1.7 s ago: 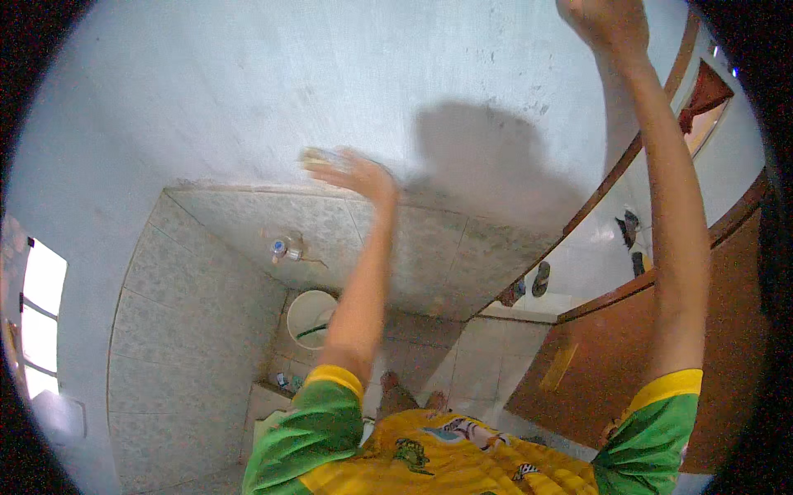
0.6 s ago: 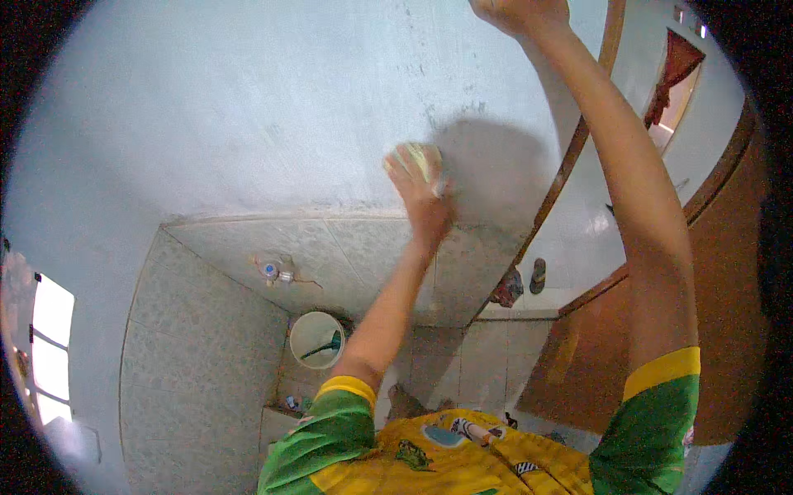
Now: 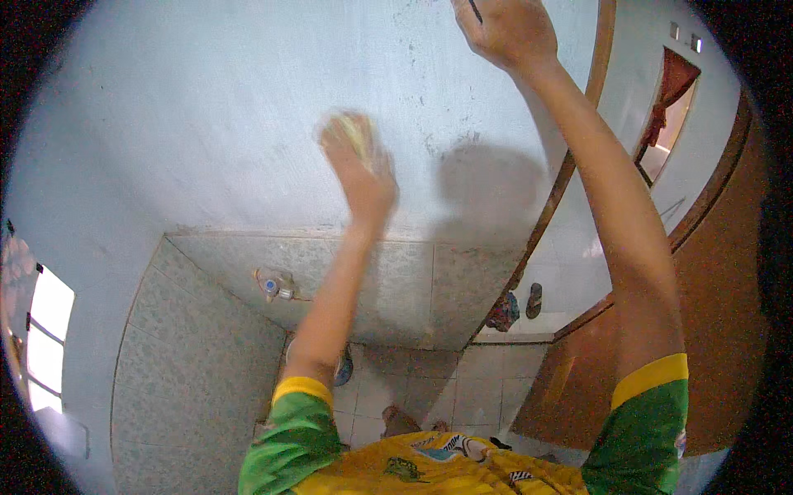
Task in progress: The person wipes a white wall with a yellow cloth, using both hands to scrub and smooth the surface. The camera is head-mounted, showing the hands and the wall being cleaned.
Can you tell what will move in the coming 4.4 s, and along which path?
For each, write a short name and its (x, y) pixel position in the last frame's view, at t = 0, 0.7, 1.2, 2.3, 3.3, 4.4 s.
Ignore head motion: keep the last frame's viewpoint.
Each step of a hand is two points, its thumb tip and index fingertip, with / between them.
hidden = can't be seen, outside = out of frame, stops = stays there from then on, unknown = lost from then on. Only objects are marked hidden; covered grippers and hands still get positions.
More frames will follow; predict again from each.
yellow cloth: (348, 135) outside hidden hidden hidden outside
left hand: (382, 141)/(343, 111) outside unknown

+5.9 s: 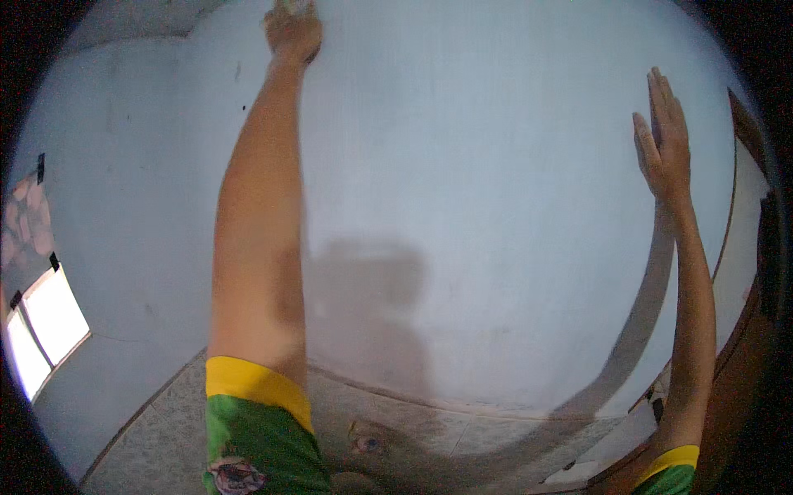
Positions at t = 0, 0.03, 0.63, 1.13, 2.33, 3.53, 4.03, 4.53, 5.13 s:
yellow cloth: (289, 12) (283, 21) (517, 286) (596, 271) (465, 268) (520, 357) (480, 345) (395, 328) (388, 329)
left hand: (323, 14)/outside (313, 17)/(299, 1) (516, 317)/(539, 285) (471, 292)/(469, 244) (383, 187)/(366, 153) (388, 174)/(374, 142) (335, 244)/(335, 214) (353, 366)/(343, 333) (346, 368)/(340, 336)
right hand: (636, 113)/(649, 77) (634, 115)/(648, 79) (587, 180)/(601, 119) (592, 295)/(582, 270) (452, 292)/(439, 252) (522, 378)/(501, 368) (481, 363)/(460, 348) (388, 353)/(371, 337) (395, 351)/(370, 337)

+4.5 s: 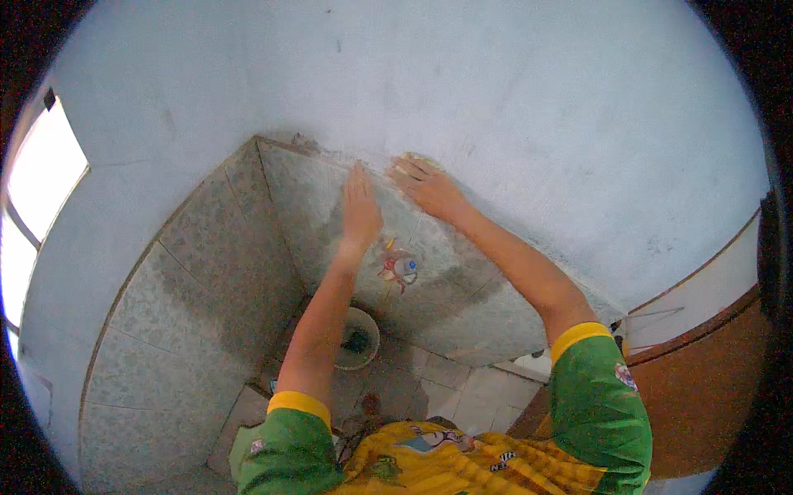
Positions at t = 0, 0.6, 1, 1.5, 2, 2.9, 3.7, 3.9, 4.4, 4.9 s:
yellow cloth: (416, 167) (408, 167) (425, 175) (517, 221) (602, 200) (635, 237) (694, 143) (665, 196) (643, 125) (699, 73)
left hand: (367, 201)/(363, 166) (358, 203)/(357, 169) (375, 206)/(372, 171) (368, 211)/(362, 171) (414, 90)/(395, 50) (513, 83)/(507, 44) (499, 82)/(495, 43) (505, 87)/(499, 46) (507, 76)/(503, 36) (592, 25)/outside
right hand: (405, 191)/(392, 172) (411, 190)/(390, 172) (419, 196)/(403, 178) (508, 234)/(497, 214) (578, 197)/(597, 179) (613, 230)/(632, 216) (663, 124)/(694, 120) (630, 193)/(656, 174) (602, 134)/(631, 100) (660, 63)/(690, 44)

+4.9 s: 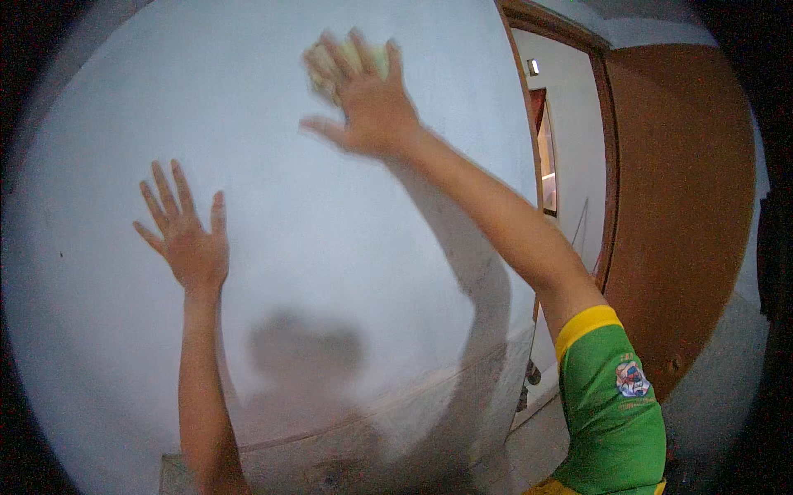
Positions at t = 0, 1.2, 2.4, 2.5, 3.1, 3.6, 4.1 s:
yellow cloth: (346, 68) hidden hidden (273, 27) (348, 89) (391, 79) (453, 21)
left hand: (215, 190)/(178, 158) (263, 193)/(227, 162) (269, 169)/(233, 127) (265, 170)/(231, 127) unknown
right hand: (306, 122)/(308, 56) outside outside (277, 50)/(241, 37) (340, 120)/(320, 91) (379, 108)/(369, 78) (429, 32)/(433, 5)

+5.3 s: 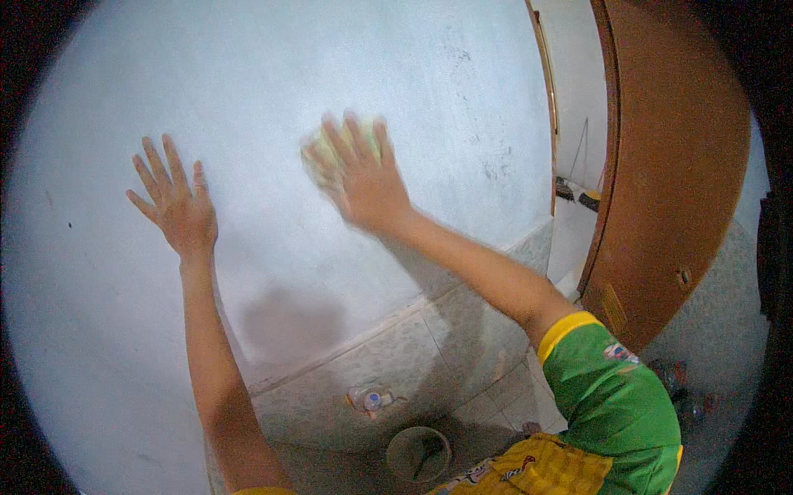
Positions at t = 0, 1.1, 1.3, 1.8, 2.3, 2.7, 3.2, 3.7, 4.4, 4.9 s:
yellow cloth: (341, 148) (390, 200) (505, 188) (507, 196) (372, 292) (418, 155) (488, 61) (495, 68) outside (347, 29)
right hand: (322, 189)/(313, 142) (368, 237)/(362, 192) (472, 207)/(490, 171) (473, 202)/(504, 177) (359, 299)/(361, 268) (371, 178)/(405, 130) (447, 74)/(478, 41) (468, 88)/(490, 51) outside (336, 70)/(318, 20)

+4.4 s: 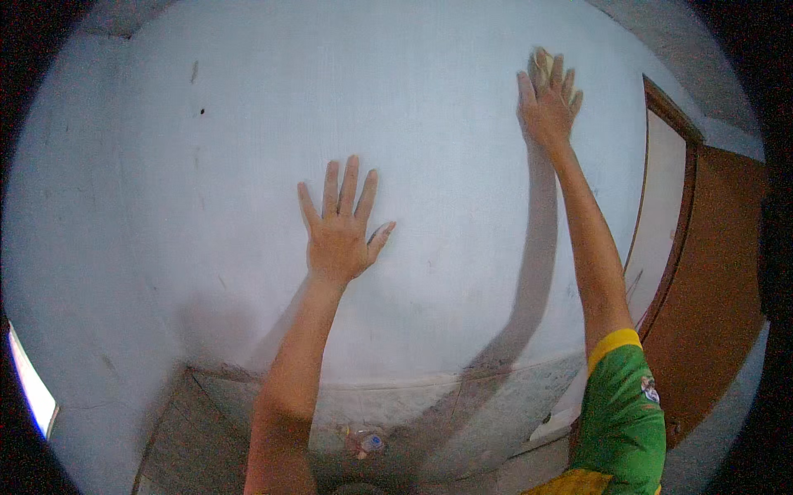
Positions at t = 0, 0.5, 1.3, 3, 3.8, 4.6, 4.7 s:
yellow cloth: (548, 74) (491, 92) outside outside outside (468, 15) (462, 92)
left hand: (388, 225)/(370, 170) (381, 219)/(354, 165) (385, 222)/(363, 166) (305, 227)/(278, 172) (346, 83)/(321, 38) unknown
right hand: (516, 78)/(538, 52) (467, 118)/(475, 74) (388, 8)/outside outside outside (475, 42)/(465, 18) (471, 111)/(456, 83)

